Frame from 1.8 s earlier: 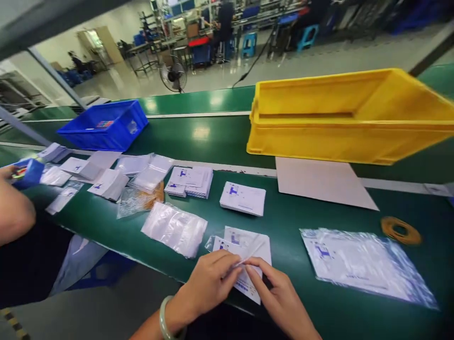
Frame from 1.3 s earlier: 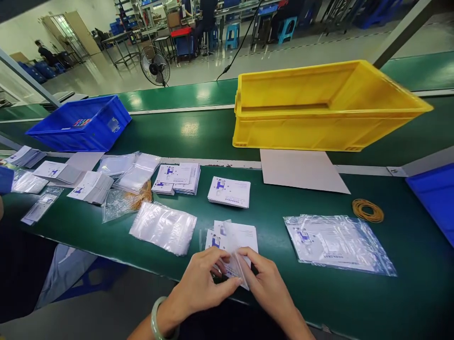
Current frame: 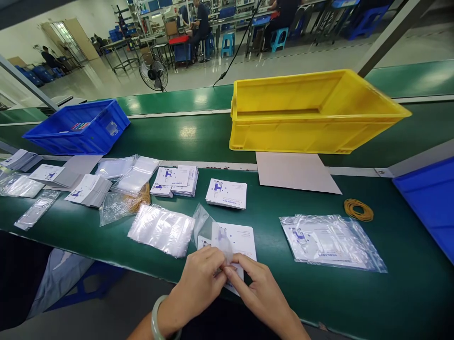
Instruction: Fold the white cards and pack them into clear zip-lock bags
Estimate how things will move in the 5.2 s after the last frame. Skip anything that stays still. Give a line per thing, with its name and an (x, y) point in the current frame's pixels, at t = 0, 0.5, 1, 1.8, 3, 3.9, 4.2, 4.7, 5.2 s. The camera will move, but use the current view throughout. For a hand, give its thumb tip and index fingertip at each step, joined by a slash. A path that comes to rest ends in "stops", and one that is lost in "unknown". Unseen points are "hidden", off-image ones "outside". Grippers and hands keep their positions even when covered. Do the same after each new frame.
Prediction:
white card with purple print: (223, 264) (226, 266) (226, 265) (238, 261) (241, 262) (236, 289) (298, 264) (315, 231) (315, 231)
clear zip-lock bag: (211, 234) (222, 229) (227, 231) (212, 247) (239, 262) (235, 287) (301, 265) (318, 229) (318, 229)
white card with purple print: (238, 240) (238, 240) (238, 240) (238, 240) (238, 240) (238, 240) (238, 240) (247, 249) (249, 246)
left hand: (221, 263)/(219, 276) (225, 259)/(228, 268) (224, 259)/(225, 273) (202, 252)/(204, 263) (226, 260)/(229, 263) (238, 284)/(238, 296) (252, 280)/(243, 227) (247, 271)/(252, 232) (172, 254)/(173, 255)
right hand: (227, 266)/(225, 274) (233, 257)/(225, 263) (232, 258)/(230, 271) (248, 258)/(246, 265) (244, 266)/(233, 256) (241, 286)/(237, 298) (343, 245)/(331, 251) (261, 244)/(256, 237) (260, 243)/(259, 238)

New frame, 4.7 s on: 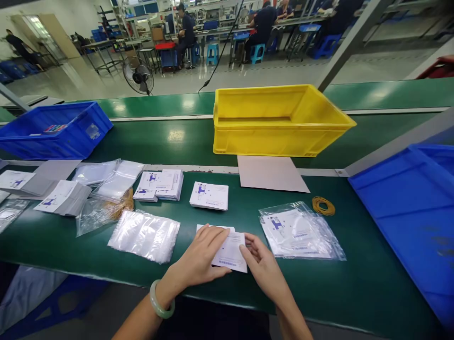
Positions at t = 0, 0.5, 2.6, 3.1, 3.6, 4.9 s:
white card with purple print: (228, 249) (230, 246) (214, 254) (240, 258) (212, 266) (207, 270)
clear zip-lock bag: hidden (158, 240) (189, 245) (193, 249) (196, 253) (207, 269)
left hand: (229, 271)/(233, 233) (157, 261)/(157, 262) (196, 258)/(199, 267) (186, 246)/(190, 259) (199, 256)/(200, 270) (198, 271)/(196, 273)
right hand: (241, 243)/(238, 237) (240, 242)/(240, 238) (211, 258)/(213, 266) (250, 261)/(241, 249) (224, 270)/(214, 246) (220, 269)/(215, 276)

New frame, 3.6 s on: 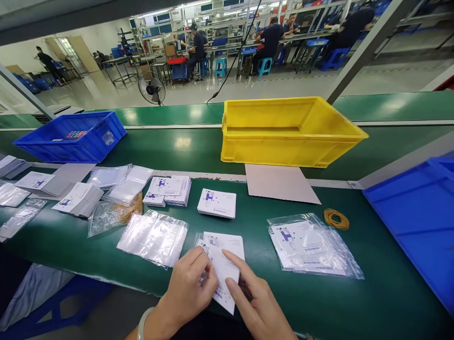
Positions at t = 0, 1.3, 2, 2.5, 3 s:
white card with purple print: (220, 274) (215, 278) (211, 288) (286, 260) (297, 238)
clear zip-lock bag: (204, 260) (214, 277) (211, 286) (290, 260) (299, 236)
white card with purple print: (227, 246) (227, 246) (227, 246) (227, 246) (236, 257)
left hand: (207, 262)/(208, 278) (206, 278)/(204, 280) (210, 280)/(213, 289) (233, 279)/(228, 233) (235, 287)/(239, 239)
right hand: (232, 279)/(222, 254) (228, 278)/(223, 285) (217, 283)/(212, 291) (320, 252)/(316, 257) (251, 249)/(247, 246)

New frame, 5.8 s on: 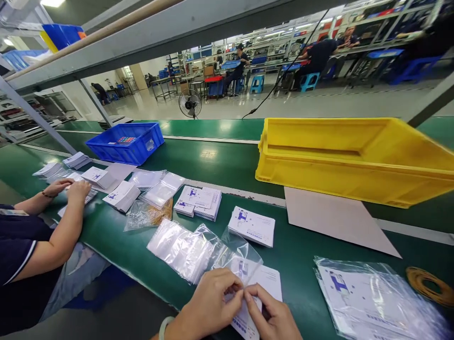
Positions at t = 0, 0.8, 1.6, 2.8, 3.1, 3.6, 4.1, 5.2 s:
white card with purple print: (247, 316) (246, 292) (249, 303) (238, 294) (260, 297) (257, 330) outside (359, 295)
clear zip-lock bag: (238, 263) (233, 269) (233, 284) (234, 290) (256, 293) (254, 326) outside (364, 293)
white card with purple print: (265, 281) (265, 281) (265, 281) (265, 281) (265, 281) (265, 281) (265, 281) (291, 301)
left hand: (238, 293)/(242, 297) (234, 291)/(237, 305) (232, 286)/(234, 304) (238, 278)/(235, 296) (243, 286)/(242, 283) (254, 318)/(253, 331) (273, 325)/(273, 307) (212, 279)/(216, 285)
right hand: (243, 293)/(241, 304) (249, 281)/(245, 292) (258, 288)/(255, 300) outside/(273, 291) (271, 312)/(262, 312) (274, 332)/(266, 338) (295, 329)/outside (309, 296)/(301, 282)

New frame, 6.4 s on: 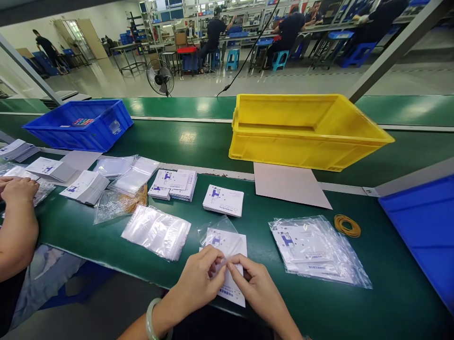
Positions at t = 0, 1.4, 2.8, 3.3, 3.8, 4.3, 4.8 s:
white card with purple print: (228, 281) (259, 261) (225, 274) (245, 266) (263, 259) (300, 238) (300, 238)
clear zip-lock bag: (220, 240) (203, 252) (222, 270) (242, 256) (259, 245) (302, 236) (302, 236)
white card with purple print: (228, 244) (228, 244) (228, 244) (228, 244) (228, 244) (228, 244) (244, 253)
left hand: (222, 266)/(222, 272) (202, 254)/(203, 265) unknown
right hand: (227, 264)/(224, 273) (276, 271)/(270, 262) (233, 276)/(223, 274) unknown

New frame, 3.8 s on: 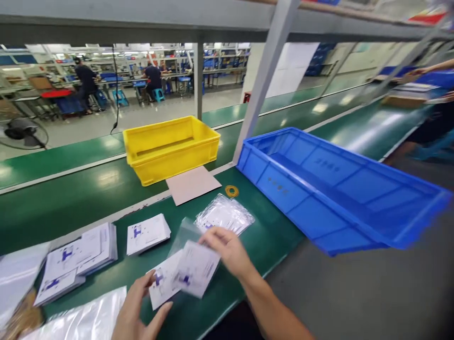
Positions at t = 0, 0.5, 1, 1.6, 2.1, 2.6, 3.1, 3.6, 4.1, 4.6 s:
white card with purple print: (195, 268) (216, 225) stops
clear zip-lock bag: (190, 257) (218, 221) stops
white card with purple print: (165, 281) (165, 281) (188, 273) (175, 298) (168, 318) outside outside outside outside (178, 323)
clear zip-lock bag: hidden hidden (99, 335) (97, 334) (111, 330) (144, 299) (152, 306) (153, 302) (157, 295) (153, 315)
left hand: (166, 296)/(156, 270) (181, 294)/(176, 259) outside outside/(91, 336) outside (138, 337)/(145, 329) outside (166, 339)/outside (145, 335)/outside (143, 334)/outside
right hand: (205, 235)/(201, 245) (199, 250)/(198, 250) (188, 264)/(187, 262) (176, 285)/(174, 270) (169, 301)/(170, 294) (157, 325)/(155, 335) outside (164, 327)/outside (165, 327)/outside (176, 306)/(184, 318)

